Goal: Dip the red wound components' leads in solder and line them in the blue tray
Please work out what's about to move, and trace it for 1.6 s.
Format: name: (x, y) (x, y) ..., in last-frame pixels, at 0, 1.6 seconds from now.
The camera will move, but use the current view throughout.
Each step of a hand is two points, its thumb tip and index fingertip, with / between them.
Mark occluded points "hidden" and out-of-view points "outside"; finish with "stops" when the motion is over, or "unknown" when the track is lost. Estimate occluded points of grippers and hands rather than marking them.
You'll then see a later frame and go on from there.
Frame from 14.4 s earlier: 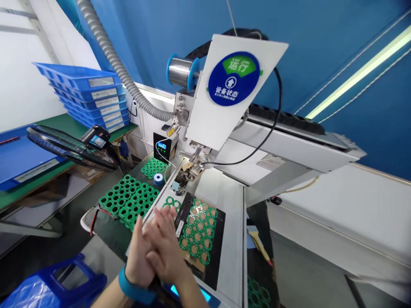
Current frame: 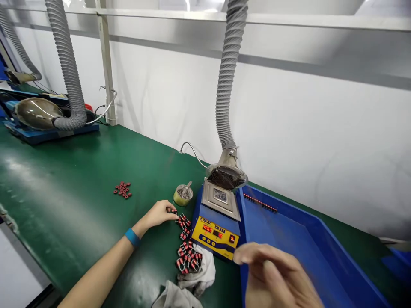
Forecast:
bunch of red wound components: (171, 210) (205, 267)
left hand: (179, 218)/(178, 212) (218, 255)/(215, 254)

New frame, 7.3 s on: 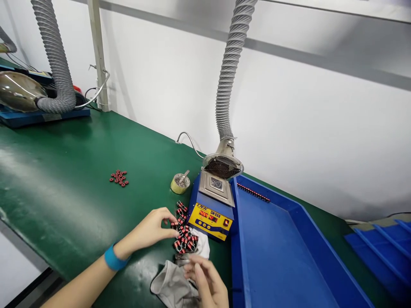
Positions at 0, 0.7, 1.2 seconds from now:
left hand: (179, 233)/(178, 226) (178, 222)/(177, 228) (199, 250)/(195, 251)
right hand: (195, 262)/(189, 260) (186, 267)/(188, 266) (189, 269)/(189, 266)

